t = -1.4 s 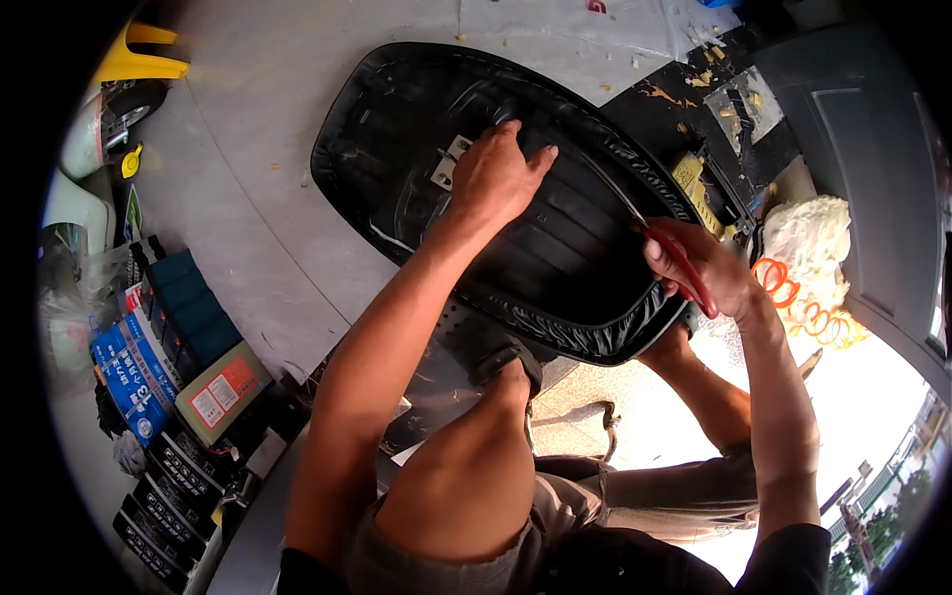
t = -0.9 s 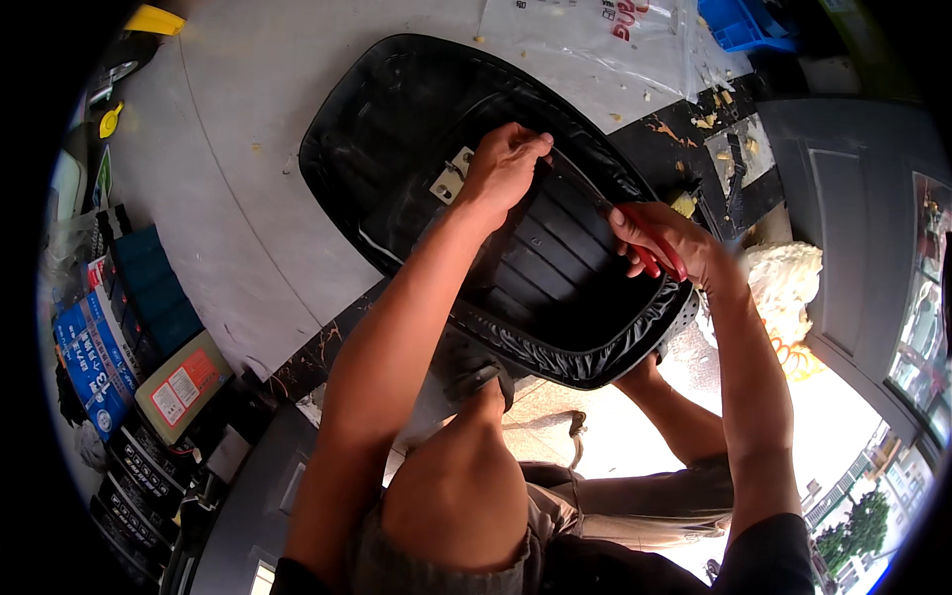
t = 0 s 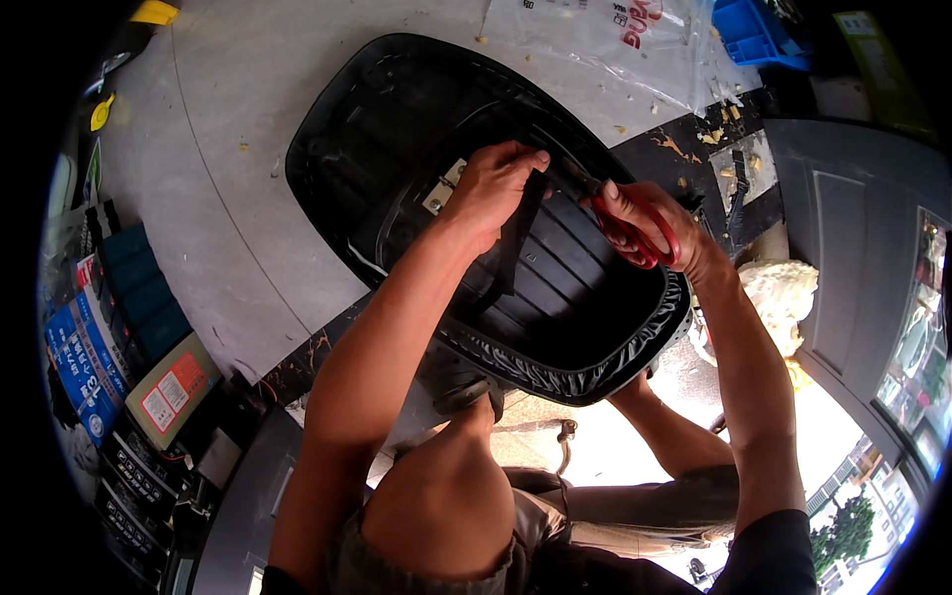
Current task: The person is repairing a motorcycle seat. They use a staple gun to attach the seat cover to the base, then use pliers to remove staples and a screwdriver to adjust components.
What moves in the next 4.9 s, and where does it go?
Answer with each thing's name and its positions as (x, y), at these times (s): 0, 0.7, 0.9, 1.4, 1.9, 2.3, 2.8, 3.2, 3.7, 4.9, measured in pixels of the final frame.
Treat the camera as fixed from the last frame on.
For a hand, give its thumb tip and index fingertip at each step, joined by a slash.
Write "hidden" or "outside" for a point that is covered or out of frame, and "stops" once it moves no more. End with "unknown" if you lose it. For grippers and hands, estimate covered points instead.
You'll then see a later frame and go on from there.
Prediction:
black motorcycle seat: (488, 219) (488, 219) (488, 219) (509, 219) (555, 224) (554, 227) (551, 224) (550, 232) stops
red-handled scissors: (607, 208) (674, 352) (681, 370) stops
left hand: (548, 155)/(549, 165) outside (363, 145)/(347, 142) (406, 286)/(412, 293) (472, 309)/(480, 313) (483, 305)/(485, 314) (465, 321)/(455, 302) (483, 325)/(481, 314) (482, 334)/(478, 323) (481, 343)/(498, 331)
right hand: (609, 182)/(596, 225) (726, 364)/(751, 353) (719, 356)/(732, 343) (475, 325)/(460, 305) (543, 348)/(528, 328) (543, 357)/(538, 331) (534, 333)/(533, 322) (523, 324)/(519, 313) (523, 343)/(519, 337) (531, 337)/(521, 328)

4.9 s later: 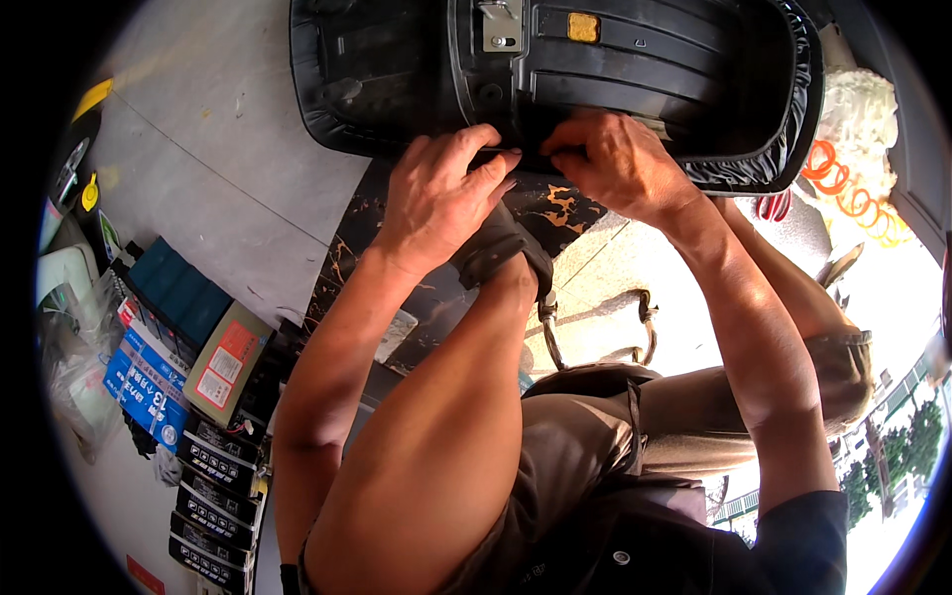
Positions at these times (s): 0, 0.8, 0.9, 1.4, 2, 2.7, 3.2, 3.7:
left hand: (503, 182)/(513, 156) (477, 184)/(475, 144) (472, 184)/(470, 146) (453, 169)/(451, 146) (503, 155)/(506, 138) (499, 182)/(514, 152) (494, 171)/(490, 154) (506, 146)/(518, 156)
right hand: (565, 158)/(549, 152) (567, 186)/(550, 156) (567, 186)/(550, 156) (549, 170)/(541, 149) (574, 175)/(570, 166) (583, 185)/(570, 159) (593, 189)/(570, 159) (578, 192)/(576, 170)

